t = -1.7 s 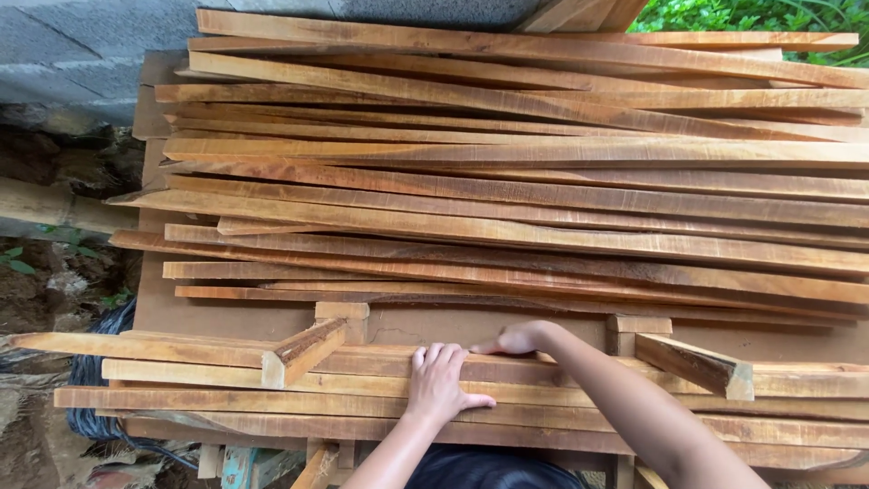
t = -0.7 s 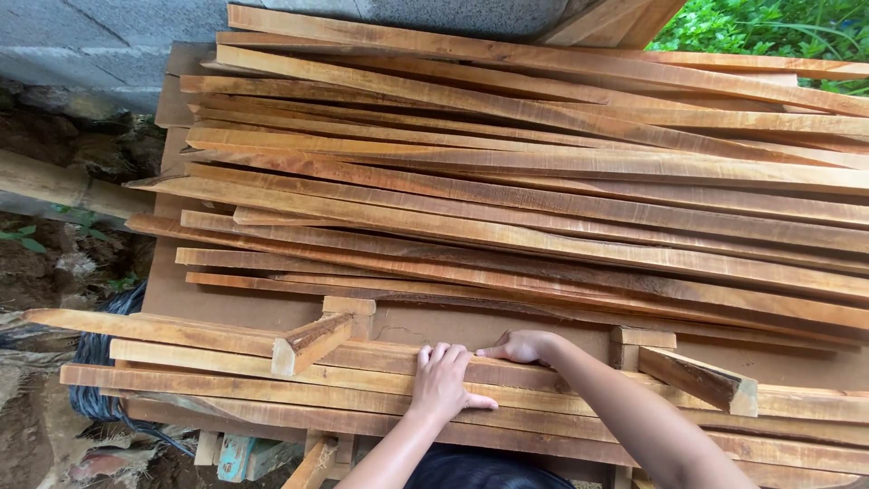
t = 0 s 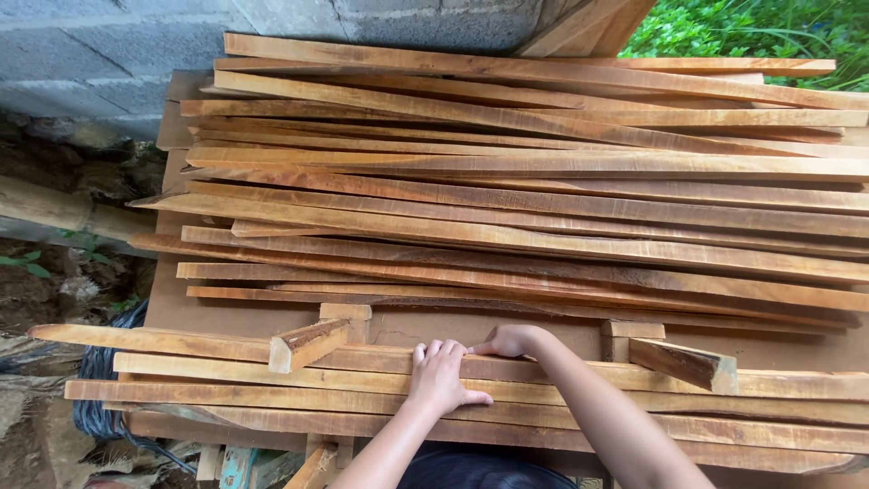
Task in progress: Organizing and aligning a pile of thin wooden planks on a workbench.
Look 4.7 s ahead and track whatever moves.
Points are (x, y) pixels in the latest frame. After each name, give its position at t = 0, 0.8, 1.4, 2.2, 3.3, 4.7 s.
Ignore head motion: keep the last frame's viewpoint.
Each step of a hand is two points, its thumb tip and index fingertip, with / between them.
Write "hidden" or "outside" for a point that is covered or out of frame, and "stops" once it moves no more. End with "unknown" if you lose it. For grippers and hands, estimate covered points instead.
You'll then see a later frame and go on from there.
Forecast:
bunch of thin wooden planks: (482, 394) (483, 402) (488, 390) (479, 394) (487, 410) (396, 409)
left hand: (492, 405)/(461, 351) (478, 459)/(464, 374) (439, 427)/(438, 422) (355, 395)/(373, 388) (446, 425)/(446, 367) (282, 378)/(276, 398)
right hand: (469, 352)/(487, 351) (488, 430)/(527, 364) (556, 405)/(543, 405) (635, 419)/(603, 408) (492, 446)/(499, 372) (241, 362)/(267, 313)

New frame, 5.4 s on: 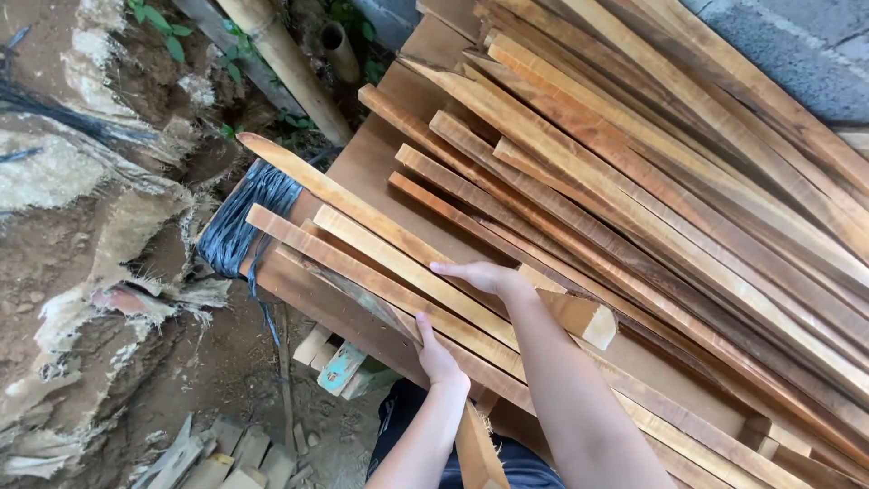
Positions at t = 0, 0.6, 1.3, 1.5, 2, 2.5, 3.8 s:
bunch of thin wooden planks: (645, 429) (656, 431) (667, 428) (663, 420) (661, 414) (616, 409) (616, 409)
left hand: (417, 316)/(426, 317) (422, 308)/(427, 313) (422, 309)/(425, 313) (426, 305)/(424, 313) (430, 319)/(425, 317) (311, 302)/(310, 296) (269, 258)/(261, 251)
right hand: (433, 271)/(452, 273) (432, 277)/(448, 277) (433, 274)/(459, 257) (436, 285)/(467, 261) (437, 284)/(471, 256) (287, 339)/(298, 320) (284, 257)/(296, 268)

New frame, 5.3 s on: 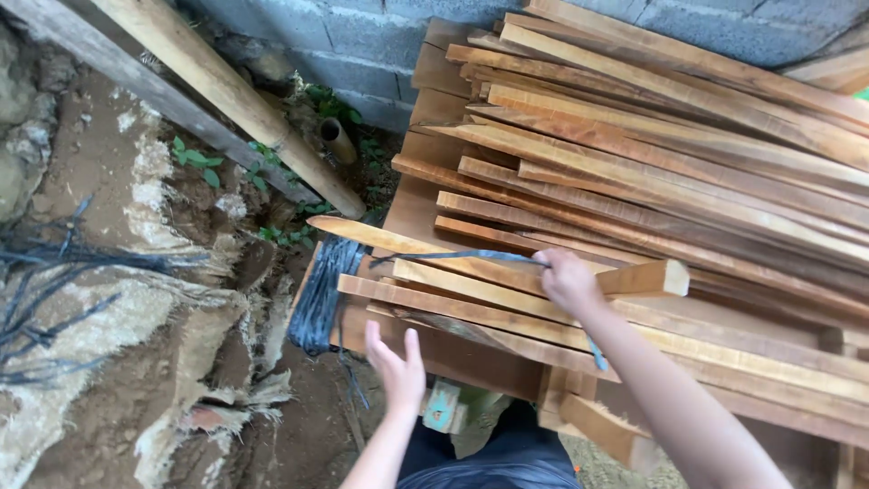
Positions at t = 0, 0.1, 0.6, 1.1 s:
bunch of thin wooden planks: (699, 368) (699, 368) (746, 351) (731, 349)
strand of dark plastic twine: (492, 255) (474, 253) (474, 263) (457, 265)
left hand: (413, 333)/(370, 323) (449, 339)/(413, 336) (496, 325)/(489, 339) (499, 325)/(503, 328)
right hand: (545, 264)/(541, 256) (528, 272)/(523, 270) (498, 289)/(520, 288) (492, 288)/(496, 287)

